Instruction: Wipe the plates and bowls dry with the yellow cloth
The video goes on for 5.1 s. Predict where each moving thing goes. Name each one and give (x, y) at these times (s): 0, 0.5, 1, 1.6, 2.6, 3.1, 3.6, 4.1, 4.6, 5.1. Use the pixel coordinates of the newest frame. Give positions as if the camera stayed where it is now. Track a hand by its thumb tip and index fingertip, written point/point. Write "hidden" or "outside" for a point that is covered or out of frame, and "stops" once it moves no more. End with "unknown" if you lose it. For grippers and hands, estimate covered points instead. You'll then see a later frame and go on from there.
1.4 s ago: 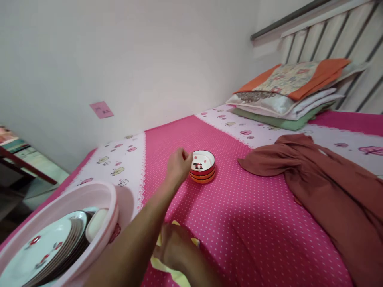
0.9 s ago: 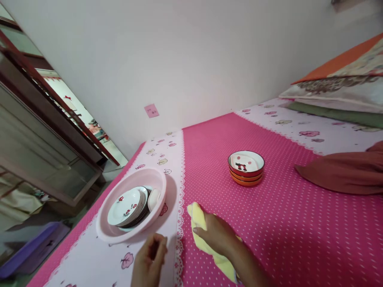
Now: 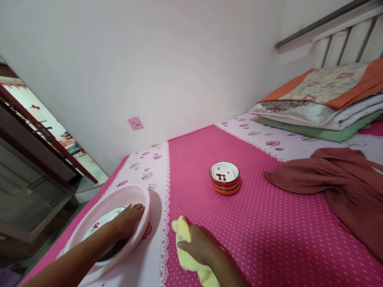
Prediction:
yellow cloth: hidden hidden (196, 255) (211, 222) (201, 244) (191, 229) (195, 236) (200, 241) (186, 231) (197, 240)
small square white dish with red pattern: (137, 212) (138, 208) (154, 212) (170, 219) (186, 222) (185, 234) (185, 246) (186, 237) (169, 224) (180, 231)

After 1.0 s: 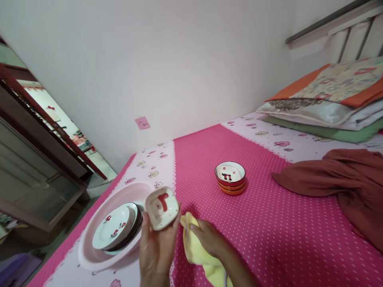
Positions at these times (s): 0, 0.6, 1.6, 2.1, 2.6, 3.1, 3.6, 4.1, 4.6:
yellow cloth: (200, 251) (216, 220) (206, 240) (196, 226) (201, 233) (205, 238) (191, 227) (202, 236) (204, 241)
small square white dish with red pattern: (162, 208) (175, 216) (191, 219) (191, 230) (190, 241) (192, 234) (175, 220) (186, 228) (186, 229)
left hand: (143, 209)/(158, 194) (160, 217)/(167, 208) (184, 215)/(192, 213) unknown
right hand: (190, 225)/(190, 228) (224, 193)/(221, 187) (197, 232)/(193, 234) (198, 234)/(184, 209) (191, 225)/(191, 222) (192, 227)/(191, 222) (184, 219)/(182, 216) (189, 222)/(189, 216) (197, 226)/(191, 215)

